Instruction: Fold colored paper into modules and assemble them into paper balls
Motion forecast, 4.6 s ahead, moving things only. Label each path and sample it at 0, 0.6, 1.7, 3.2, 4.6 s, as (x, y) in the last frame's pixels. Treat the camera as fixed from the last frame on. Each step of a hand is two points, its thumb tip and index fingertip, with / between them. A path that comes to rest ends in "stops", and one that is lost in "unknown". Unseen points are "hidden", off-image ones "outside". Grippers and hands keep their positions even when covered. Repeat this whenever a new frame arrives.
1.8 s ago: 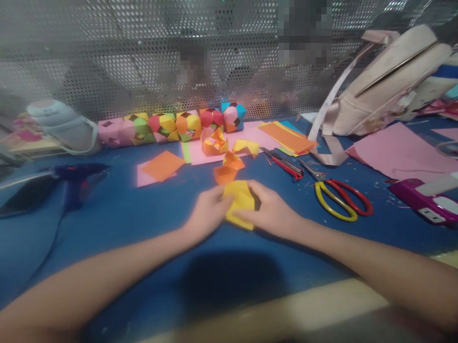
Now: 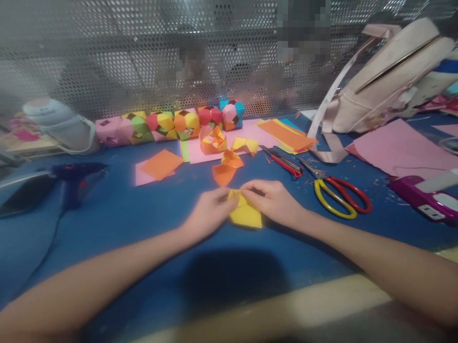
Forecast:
yellow folded paper module: (245, 211) (242, 208) (245, 220) (234, 195) (235, 201)
left hand: (237, 200)/(237, 207) (238, 196)/(233, 206) (234, 206)/(235, 211) (234, 194)/(231, 194) (226, 187)/(228, 199)
right hand: (244, 192)/(240, 199) (243, 194)/(244, 203) (236, 199)/(234, 205) (241, 192)/(245, 192) (241, 192)/(240, 192)

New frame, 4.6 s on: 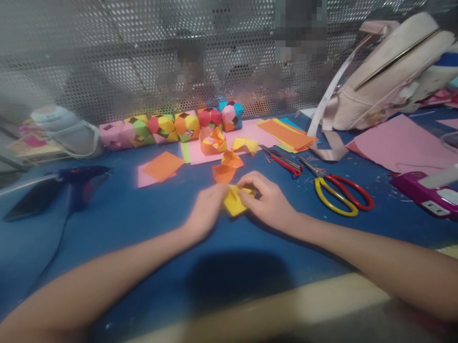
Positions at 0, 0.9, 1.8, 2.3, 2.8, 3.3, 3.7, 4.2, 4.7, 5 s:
left hand: (226, 187)/(229, 199) (228, 185)/(233, 187) (233, 186)/(237, 187) (231, 184)/(236, 187) (233, 187)/(238, 186) (234, 188)/(237, 189) (234, 189)/(237, 192) (233, 187)/(235, 189) (233, 187)/(235, 192) (233, 188)/(236, 195)
right hand: (241, 191)/(240, 191) (241, 188)/(241, 188) (240, 186)/(242, 194) (238, 189)/(243, 197) (238, 190)/(243, 199) (237, 192)/(242, 201) (236, 189)/(238, 191) (241, 184)/(238, 189) (241, 186)/(238, 191) (241, 185)/(240, 193)

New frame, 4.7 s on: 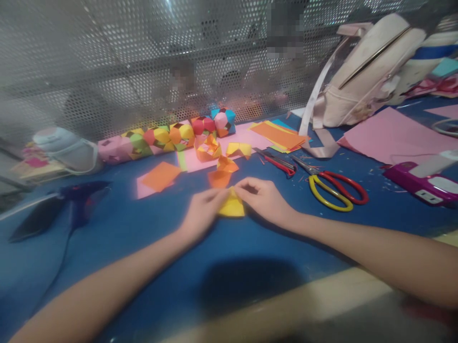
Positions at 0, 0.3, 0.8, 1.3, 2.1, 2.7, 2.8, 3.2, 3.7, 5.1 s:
yellow folded paper module: (232, 205) (232, 206) (233, 198) (229, 197) (228, 196) (228, 203) (228, 203) (231, 201) (234, 208) (228, 196)
left hand: (228, 192)/(232, 196) (229, 193)/(233, 199) (230, 196)/(232, 187) (222, 189)/(226, 186) (231, 197)/(229, 190) (227, 200)/(226, 199) (228, 201)/(227, 200) (226, 192)/(232, 193) (230, 193)/(235, 201) (233, 199)/(231, 192)

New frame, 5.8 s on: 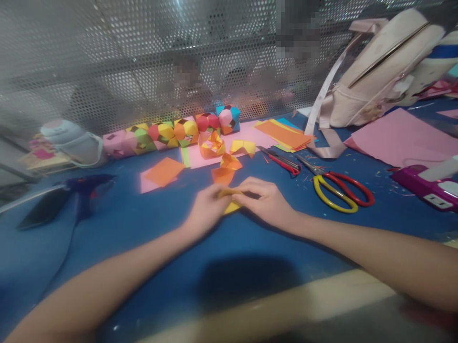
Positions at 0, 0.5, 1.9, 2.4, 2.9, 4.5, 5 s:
yellow folded paper module: (230, 202) (240, 175) (229, 169) hidden hidden (233, 181) hidden
orange folded paper module: (223, 175) (223, 177) (211, 176) (223, 174) (219, 178) (224, 182) (227, 186)
left hand: (231, 198)/(233, 197) (215, 171)/(212, 169) (213, 170)/(211, 171) (218, 172)/(214, 172) (213, 175)/(209, 166) (219, 182)/(219, 181) (223, 182)/(221, 178)
right hand: (235, 195)/(231, 199) (246, 171)/(244, 176) (235, 167)/(237, 172) (226, 172)/(229, 175) (222, 177)/(223, 178) (233, 165)/(228, 175) (226, 172)/(226, 180)

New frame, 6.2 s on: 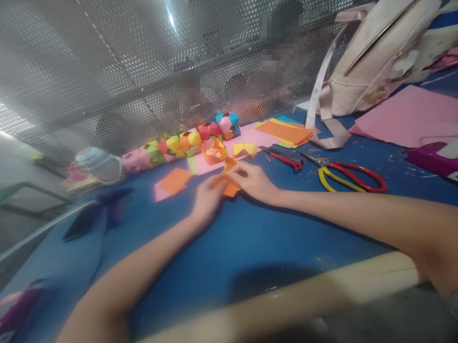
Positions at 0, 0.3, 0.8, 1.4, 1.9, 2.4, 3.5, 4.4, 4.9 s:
yellow folded paper module: hidden hidden hidden hidden hidden hidden (150, 198) (198, 338) hidden
orange folded paper module: (229, 186) (229, 186) (229, 189) (229, 186) (227, 186) (227, 189) (155, 220) outside (164, 235)
dark blue hot glue gun: (114, 203) (114, 203) (114, 203) (114, 203) (114, 203) (114, 203) (114, 203) (148, 187) (189, 186)
left hand: (228, 181)/(229, 177) (228, 181)/(227, 177) (225, 175)/(228, 174) (228, 182)/(226, 176) (229, 182)/(226, 181) (228, 186)/(224, 184) (145, 223)/(149, 207) outside/(203, 328) (155, 234)/(169, 223)
right hand: (230, 174)/(232, 179) (230, 174)/(232, 180) (228, 176)/(228, 181) (230, 175)/(229, 179) (230, 178)/(228, 179) (228, 182)/(227, 183) (105, 230)/(119, 219) (143, 198)/(144, 202) (182, 196)/(184, 196)

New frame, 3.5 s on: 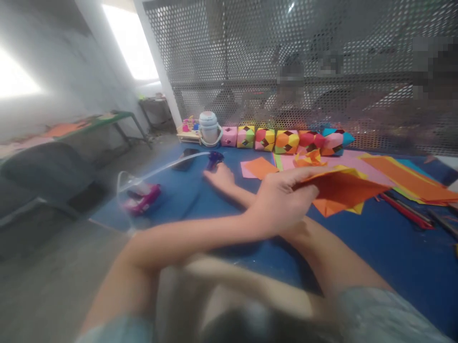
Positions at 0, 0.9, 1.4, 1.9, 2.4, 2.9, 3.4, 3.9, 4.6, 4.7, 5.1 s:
yellow folded paper module: (352, 174) (335, 287) hidden hidden hidden hidden hidden hidden hidden hidden hidden
orange folded paper module: (339, 191) (321, 300) (280, 201) (280, 187) (286, 192) (285, 194) stops
dark blue hot glue gun: (214, 160) (252, 157) (298, 175) (331, 198) (322, 200) (319, 201) (322, 202) (324, 202) (332, 202) (331, 201) (326, 202)
left hand: (310, 188)/(346, 180) (304, 277)/(333, 284) (277, 197)/(284, 195) (276, 188)/(284, 187) (283, 193)/(290, 193) (282, 196)/(290, 195) stops
right hand: (204, 171)/(211, 169) (241, 163)/(242, 167) (285, 180)/(283, 180) (319, 204)/(322, 219) (319, 208)/(319, 208) (318, 209)/(319, 210) (319, 209)/(321, 211) (320, 210)/(324, 212) (326, 210)/(330, 215) (325, 209)/(330, 214) (323, 209)/(326, 212)

